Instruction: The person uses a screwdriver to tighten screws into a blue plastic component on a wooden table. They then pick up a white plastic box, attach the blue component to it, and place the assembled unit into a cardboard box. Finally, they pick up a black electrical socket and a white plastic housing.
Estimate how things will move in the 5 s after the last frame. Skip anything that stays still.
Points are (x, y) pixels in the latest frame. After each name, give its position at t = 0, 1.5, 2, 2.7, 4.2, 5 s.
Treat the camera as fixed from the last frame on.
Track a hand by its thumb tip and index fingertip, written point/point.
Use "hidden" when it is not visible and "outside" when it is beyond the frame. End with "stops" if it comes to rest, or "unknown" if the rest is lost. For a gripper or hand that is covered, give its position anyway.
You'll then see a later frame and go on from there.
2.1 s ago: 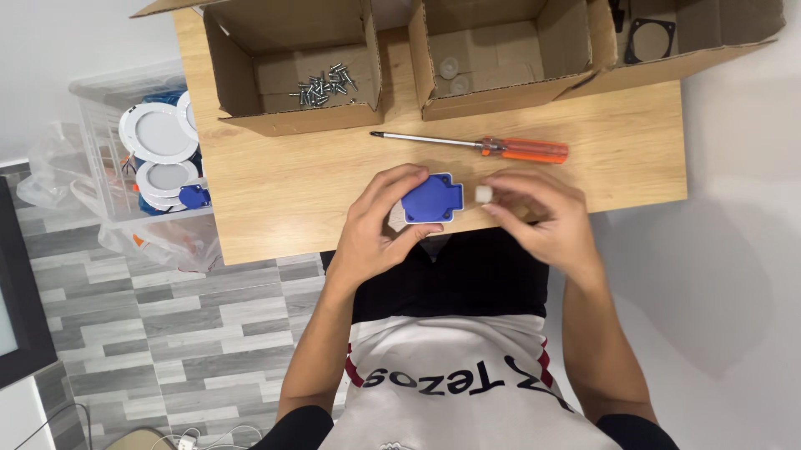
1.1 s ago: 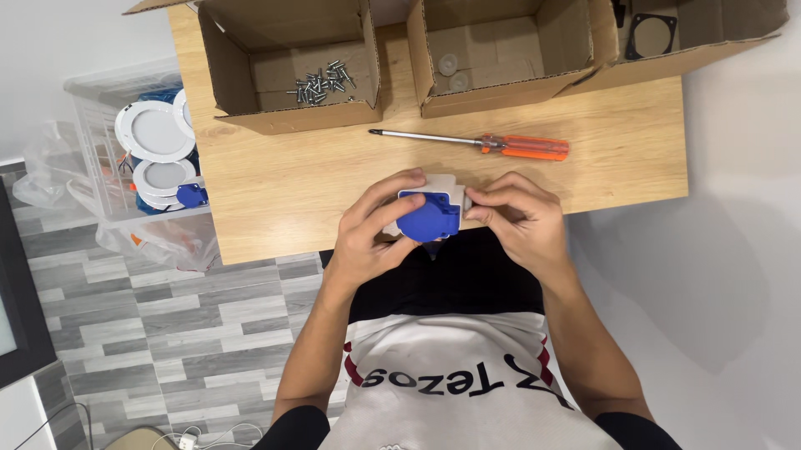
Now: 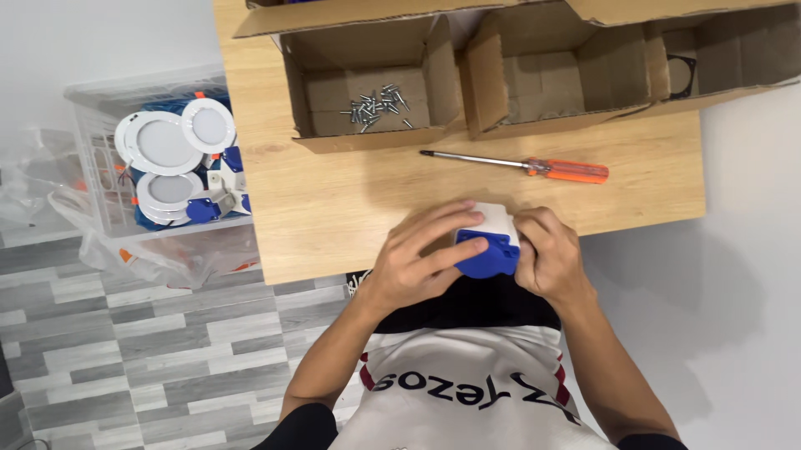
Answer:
blue socket with white housing: (487, 244) (478, 218) (480, 221) (490, 221) stops
orange-handled screwdriver: (519, 165) (519, 165) (519, 165) (519, 165) (519, 165) (626, 136)
left hand: (484, 258)/(493, 253) (482, 245)/(480, 202) (490, 251)/(486, 203) (498, 250)/(491, 202) (518, 252)/(509, 207) (509, 252)/(502, 211)
right hand: (523, 245)/(515, 223) (546, 259)/(558, 240) (557, 283)/(567, 267) (570, 280)/(569, 269) (588, 222)/(613, 194) (714, 171)/(776, 149)

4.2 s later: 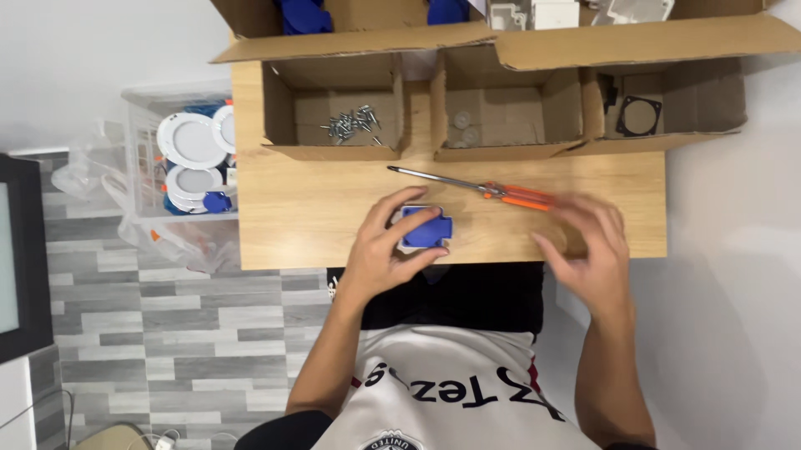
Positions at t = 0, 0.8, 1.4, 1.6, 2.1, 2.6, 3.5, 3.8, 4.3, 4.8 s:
orange-handled screwdriver: (482, 189) (509, 155) (406, 98) (407, 99) (433, 98) (489, 129) (531, 157) (531, 178) (531, 201) (521, 207)
small silver screw: hidden hidden hidden hidden (339, 102) (346, 113) (357, 131) (358, 151) (373, 181) (422, 241)
left hand: (451, 258)/(441, 215) (444, 257)/(436, 218) (444, 255)/(435, 216) (444, 254)/(435, 215) (446, 257)/(437, 217) (352, 144)/(348, 120) (371, 137)/(371, 127) (374, 156)/(375, 148) (392, 187)/(392, 177) (449, 266)/(441, 198)
right hand: (533, 239)/(555, 214) (571, 190)/(619, 173) (426, 110)/(441, 90) (423, 110)/(437, 90) (463, 105)/(487, 89) (550, 146)/(593, 133) (609, 182)/(655, 166) (603, 207)/(653, 186) (596, 238)/(631, 227) (542, 222)/(592, 147)

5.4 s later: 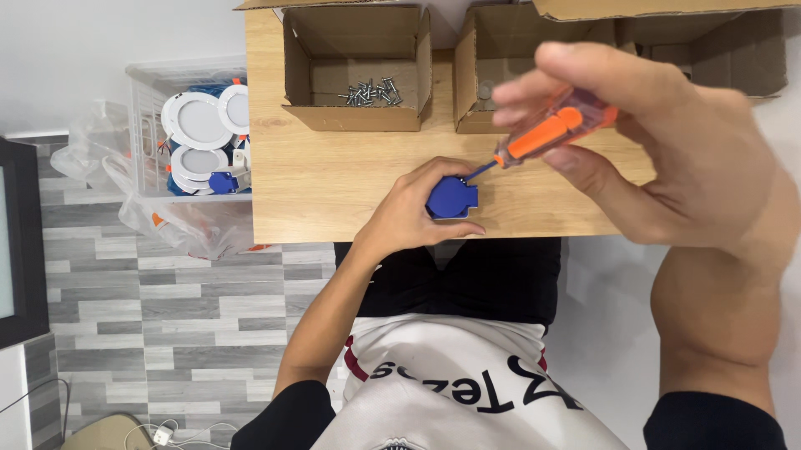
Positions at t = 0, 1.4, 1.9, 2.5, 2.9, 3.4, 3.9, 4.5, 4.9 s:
blue socket with white housing: (451, 198) (450, 200) (450, 201) (450, 201) (450, 201) (449, 201) (460, 201) (468, 203) (469, 201)
orange-handled screwdriver: (528, 140) (517, 125) (522, 145) (531, 134) (520, 138) (526, 139) (534, 160) (550, 142) (558, 156)
left hand: (485, 240)/(474, 180) (482, 234)/(471, 182) (482, 234)/(470, 182) (481, 235)/(469, 185) (482, 234)/(470, 184) (482, 233)/(468, 187) (488, 236)/(483, 184) (496, 234)/(491, 184) (498, 234)/(491, 185)
right hand: (552, 153)/(558, 56) (473, 134)/(518, 66) (484, 145)/(501, 93) (460, 162)/(532, 84) (529, 163)/(502, 76) (468, 136)/(508, 87) (557, 170)/(512, 125) (491, 176)/(534, 85) (541, 179)/(546, 116)

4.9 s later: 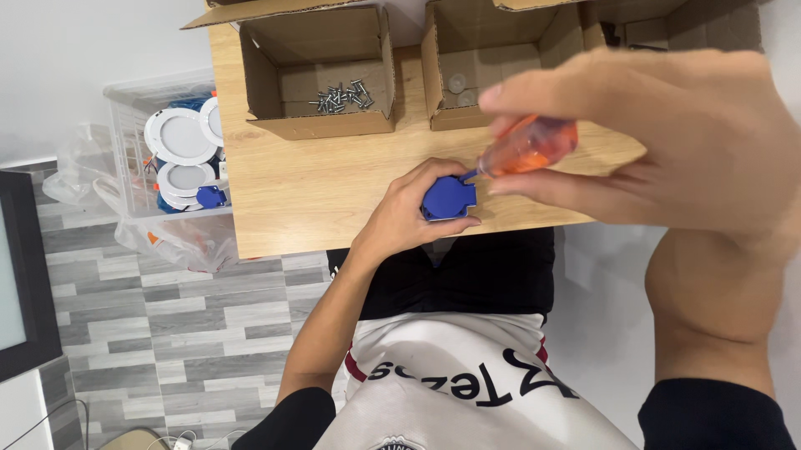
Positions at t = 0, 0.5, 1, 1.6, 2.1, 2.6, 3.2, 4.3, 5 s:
orange-handled screwdriver: (513, 153) (508, 145) (511, 153) (518, 166) (465, 72) (411, 58) (473, 61) (592, 220) (625, 227)
small silver screw: hidden hidden hidden hidden hidden hidden (331, 53) (418, 198) (464, 224)
left hand: (479, 229)/(468, 181) (479, 230)/(468, 182) (480, 231)/(468, 181) (481, 229)/(467, 179) (483, 228)/(460, 182) (480, 219)/(457, 176) (465, 227)/(438, 171) (423, 205)/(420, 198) (467, 245)/(461, 207)
right hand: (498, 178)/(498, 111) (497, 146)/(468, 92) (501, 159)/(508, 127) (486, 166)/(523, 143) (493, 101)/(534, 109) (423, 75)/(447, 74) (528, 87)/(599, 49) (663, 251)/(720, 246) (729, 252)/(705, 195)

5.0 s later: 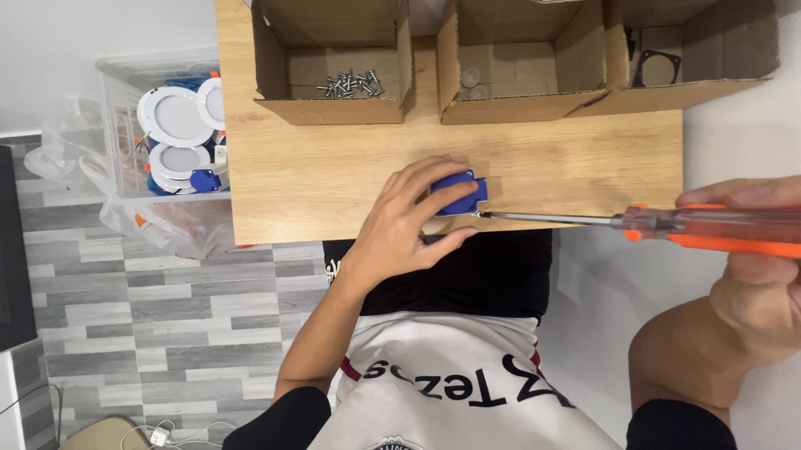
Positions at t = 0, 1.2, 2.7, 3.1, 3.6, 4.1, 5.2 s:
blue socket with white housing: (457, 194) (471, 221) stops
orange-handled screwdriver: (645, 222) (590, 176) (577, 173) (580, 165) (563, 155) (569, 160) (573, 172)
small silver screw: (477, 214) (499, 197) (521, 186) (509, 190) (525, 186) (510, 189) (516, 188)
left hand: (479, 235)/(476, 195) (499, 253)/(501, 201) (501, 244)/(503, 192) stops
right hand: (756, 250)/(727, 194) (540, 190)/(630, 150) (581, 205)/(539, 129) (537, 176)/(567, 132) (558, 185)/(541, 110) (521, 174)/(556, 127) (496, 177)/(577, 148)

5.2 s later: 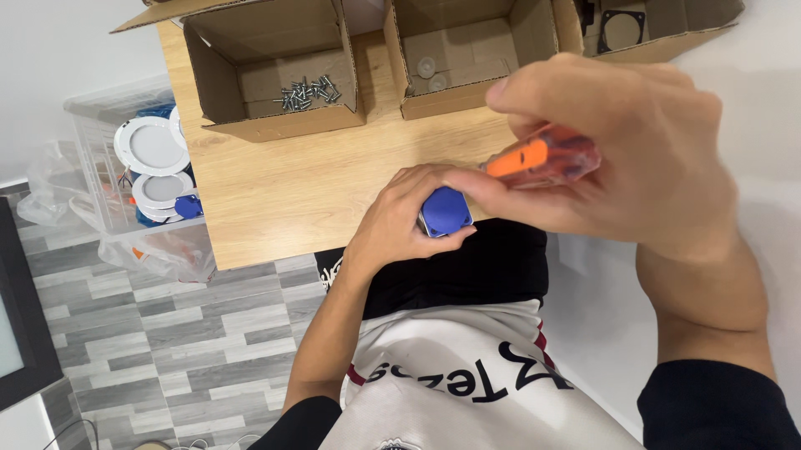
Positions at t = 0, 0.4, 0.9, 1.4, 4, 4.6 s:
blue socket with white housing: (444, 212) (445, 211) (444, 210) (444, 211) (431, 176) (424, 165)
orange-handled screwdriver: (519, 161) (508, 163) (522, 155) (509, 158) (467, 70) (368, 32)
small silver screw: (458, 188) (458, 188) (462, 188) (467, 188) (443, 155) (433, 143)
left hand: (474, 237)/(465, 185) (474, 238)/(465, 187) (477, 238)/(465, 185) (475, 239)/(462, 187) (466, 207)/(431, 140) (459, 196)/(417, 138)
right hand: (444, 177)/(520, 135) (456, 193)/(491, 104) (464, 176)/(497, 118) (512, 179)/(466, 109) (511, 80)/(519, 52) (397, 52)/outside

